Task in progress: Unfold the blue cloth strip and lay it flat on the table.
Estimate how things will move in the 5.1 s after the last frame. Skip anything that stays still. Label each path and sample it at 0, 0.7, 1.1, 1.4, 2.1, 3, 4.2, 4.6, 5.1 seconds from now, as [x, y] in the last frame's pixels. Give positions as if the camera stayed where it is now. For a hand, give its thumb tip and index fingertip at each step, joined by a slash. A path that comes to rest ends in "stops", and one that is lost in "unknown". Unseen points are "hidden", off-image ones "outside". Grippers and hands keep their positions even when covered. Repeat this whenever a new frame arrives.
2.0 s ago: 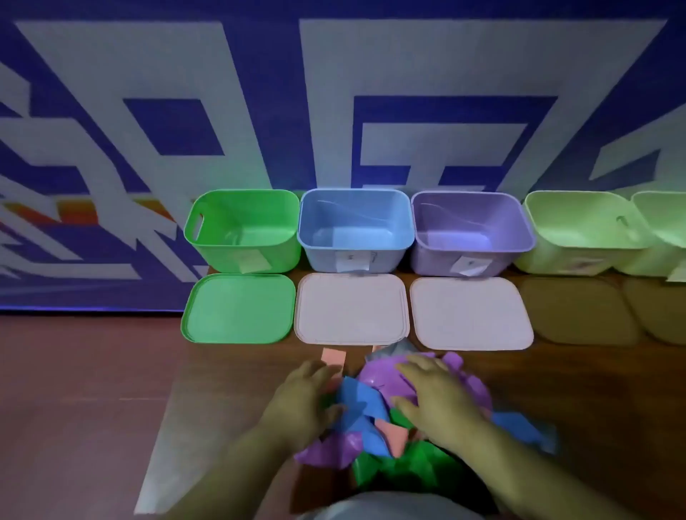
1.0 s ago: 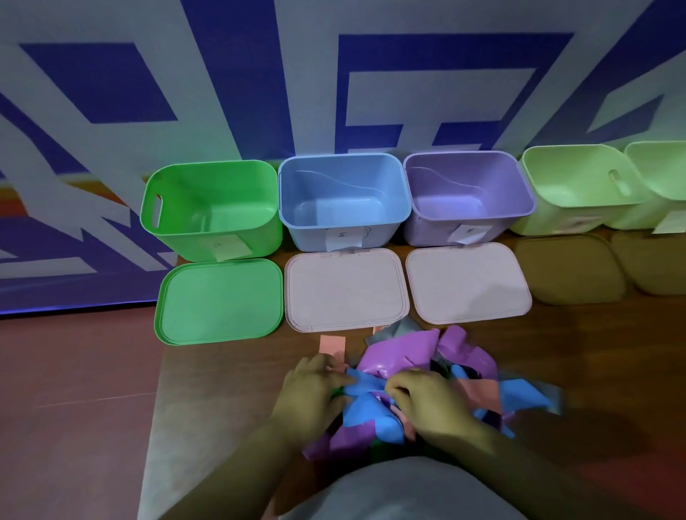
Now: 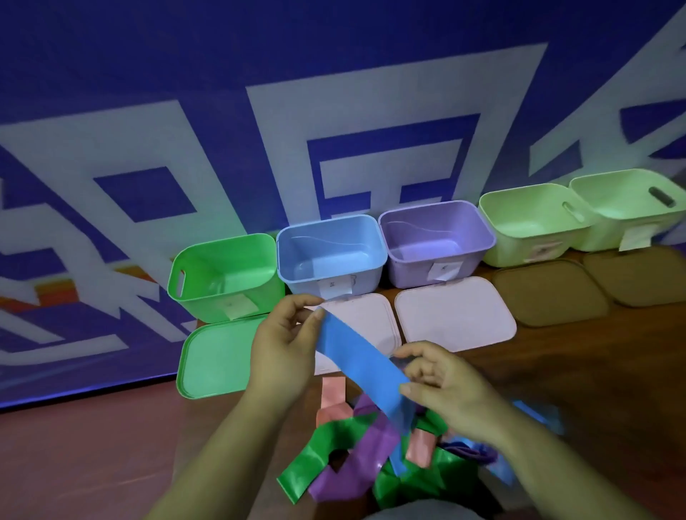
blue cloth strip: [364, 367] [532, 389] [683, 381] outside outside outside stops
blue cloth strip: [514, 440] [514, 440] [514, 440] [514, 440] [514, 440] [514, 440] [522, 415] [531, 420] [528, 393]
left hand: [317, 310]/[324, 305] [470, 348]/[472, 345] [630, 343]/[630, 341] [663, 330]/[663, 331] [605, 351]/[580, 326] [377, 447]/[359, 407] [484, 455]/[469, 409] [513, 448]/[493, 418] [533, 406]/[522, 389]
right hand: [401, 391]/[393, 361] [594, 403]/[581, 387] outside outside [685, 351]/[685, 337] [423, 433]/[419, 403] [522, 434]/[507, 403] [551, 422]/[535, 412] [544, 387]/[535, 376]

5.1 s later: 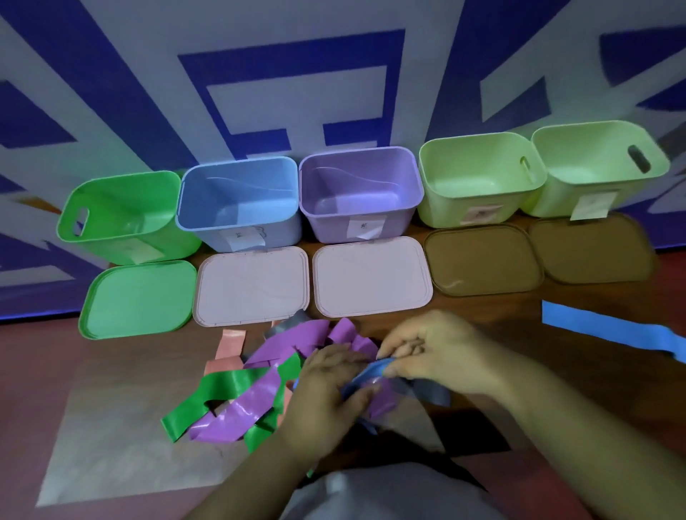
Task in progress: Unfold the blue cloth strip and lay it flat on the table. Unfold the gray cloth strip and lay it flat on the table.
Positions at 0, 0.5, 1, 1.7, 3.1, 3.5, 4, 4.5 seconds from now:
blue cloth strip: [370, 375] [354, 318] [416, 326] [609, 348] [584, 320] stops
blue cloth strip: hidden [345, 417] [345, 417] [345, 417] [345, 417] [345, 417] [270, 374] [270, 370]
left hand: [380, 386]/[378, 367] [331, 354]/[327, 310] [347, 350]/[362, 334] [549, 320]/[565, 323] [362, 394]/[354, 351] [282, 416]/[276, 374] [262, 391]/[270, 365] [261, 373]/[268, 359]
right hand: [386, 371]/[379, 359] [385, 279]/[378, 259] [516, 279]/[506, 262] outside [429, 379]/[422, 348] [343, 397]/[341, 366] [293, 361]/[290, 339] [296, 351]/[287, 346]

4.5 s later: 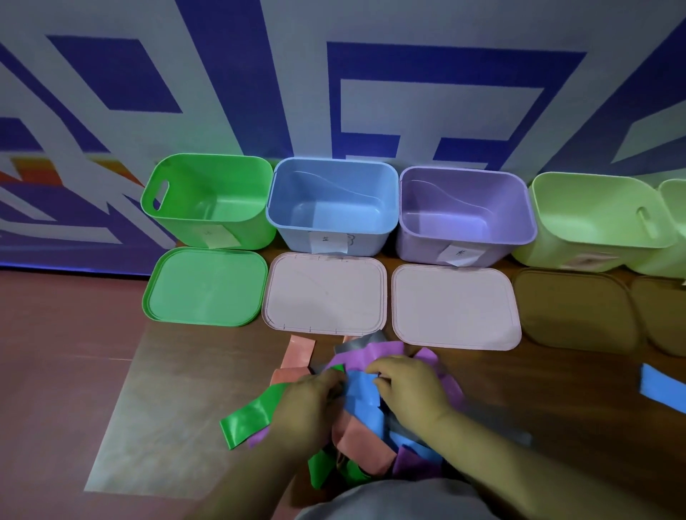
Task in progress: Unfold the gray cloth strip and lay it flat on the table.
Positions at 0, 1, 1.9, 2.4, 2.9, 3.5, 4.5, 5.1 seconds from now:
blue cloth strip: [364, 402] [453, 401] outside outside outside outside stops
gray cloth strip: [498, 423] [498, 423] [498, 423] [498, 423] [498, 423] [498, 423] [499, 435] [646, 409]
left hand: [341, 398]/[348, 381] [442, 367]/[457, 365] outside outside [674, 379]/outside [606, 416]/[607, 387] [484, 447]/[486, 403] [607, 410]/[622, 410]
right hand: [379, 379]/[367, 370] [511, 393]/[519, 366] outside outside outside outside/[682, 411] [536, 454]/[523, 433] outside

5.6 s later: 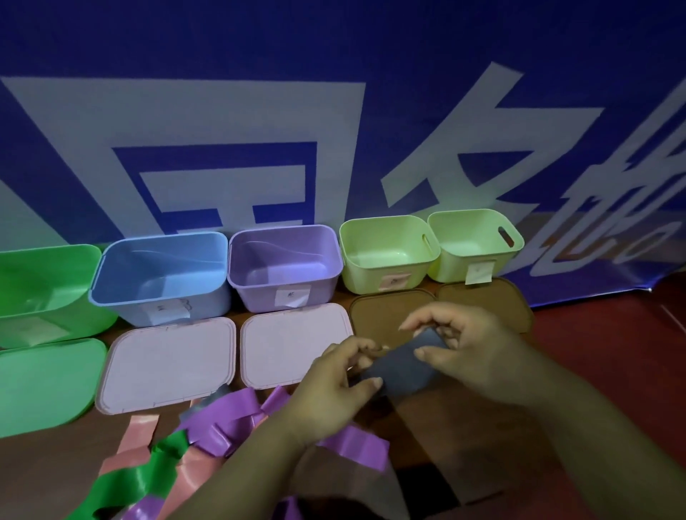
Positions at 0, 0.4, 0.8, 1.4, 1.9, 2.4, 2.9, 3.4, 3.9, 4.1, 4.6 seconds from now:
gray cloth strip: [403, 367] [450, 390] [478, 406] [482, 398] [458, 399] stops
gray cloth strip: hidden hidden hidden hidden hidden [277, 479] [280, 478] [293, 443] [360, 415] [388, 410] [436, 416]
left hand: [378, 378]/[382, 349] [396, 409]/[405, 387] [396, 384]/[410, 383] [414, 393]/[414, 367] [295, 443]/[294, 407] [208, 503]/[213, 463] [208, 491]/[217, 447] [243, 441]/[249, 406] [308, 447]/[313, 422] [339, 440]/[344, 414] [403, 391]/[409, 384]
right hand: [420, 352]/[404, 332] [504, 361]/[497, 347] [537, 421]/[531, 409] [530, 421]/[530, 408] [387, 438]/[379, 419] [283, 472]/[278, 449] [280, 456]/[269, 451] [278, 402]/[257, 407] [379, 372]/[370, 369] [440, 365]/[432, 362] [531, 400]/[529, 394]

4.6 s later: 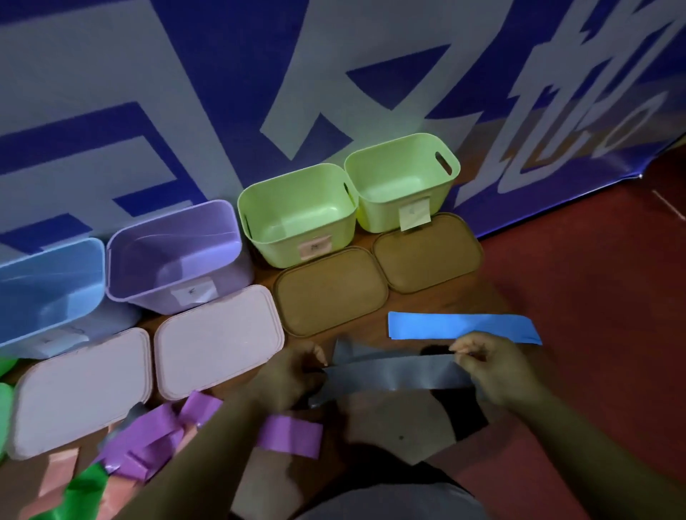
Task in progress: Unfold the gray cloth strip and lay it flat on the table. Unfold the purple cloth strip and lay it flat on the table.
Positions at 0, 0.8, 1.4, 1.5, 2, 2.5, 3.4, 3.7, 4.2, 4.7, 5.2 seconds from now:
gray cloth strip: [390, 374] [376, 364] [417, 349] stops
gray cloth strip: [126, 420] [126, 420] [126, 420] [126, 420] [126, 420] [128, 420] [84, 438] [53, 448] [16, 418] [223, 410] [386, 390]
purple cloth strip: [284, 434] [284, 434] [250, 422] [240, 417] [275, 426] stops
left hand: [319, 377]/[322, 369] [324, 368]/[323, 342] [171, 489]/[173, 458] [145, 508]/[149, 479] outside/[69, 492] [44, 493]/[53, 463] [43, 458]/[38, 441] outside outside [134, 409]/[134, 413] [318, 374]/[323, 378]
right hand: [461, 357]/[453, 355] [430, 360]/[424, 349] [267, 438]/[262, 422] [243, 455]/[239, 440] [163, 464]/[159, 445] [113, 417]/[121, 403] [77, 428]/[47, 424] [70, 433]/[29, 426] [24, 439]/[6, 413] [265, 419]/[244, 399] [442, 390]/[433, 386]

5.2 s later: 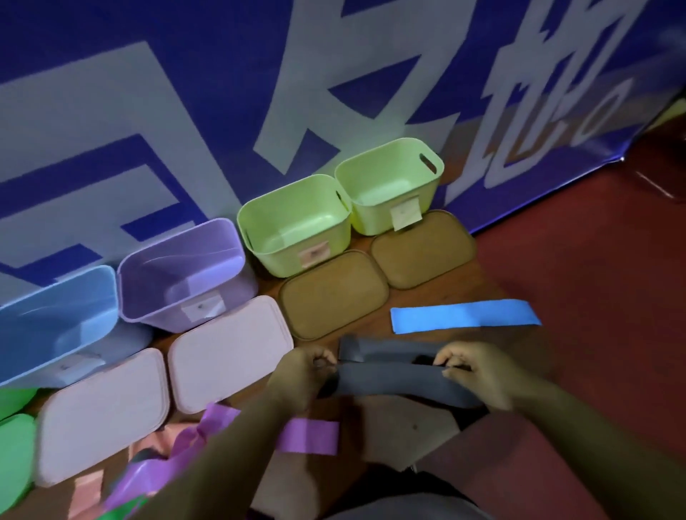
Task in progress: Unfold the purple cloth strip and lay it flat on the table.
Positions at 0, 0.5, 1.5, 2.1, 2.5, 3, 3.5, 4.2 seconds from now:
gray cloth strip: [394, 381] [406, 353] [411, 357] stops
purple cloth strip: [300, 435] [300, 435] [296, 435] [303, 434] [331, 438] [364, 408] [343, 396] [363, 405]
left hand: [328, 372]/[333, 374] [350, 341]/[358, 334] [251, 441]/[255, 408] [241, 434]/[258, 400] [257, 433]/[268, 420] [293, 404]/[293, 391] [287, 415]/[291, 380] outside
right hand: [447, 374]/[439, 371] [456, 347]/[453, 346] [323, 432]/[321, 420] [321, 441]/[328, 442] [371, 435]/[361, 432] [432, 393]/[420, 397] [379, 412]/[378, 401] outside/[273, 499]

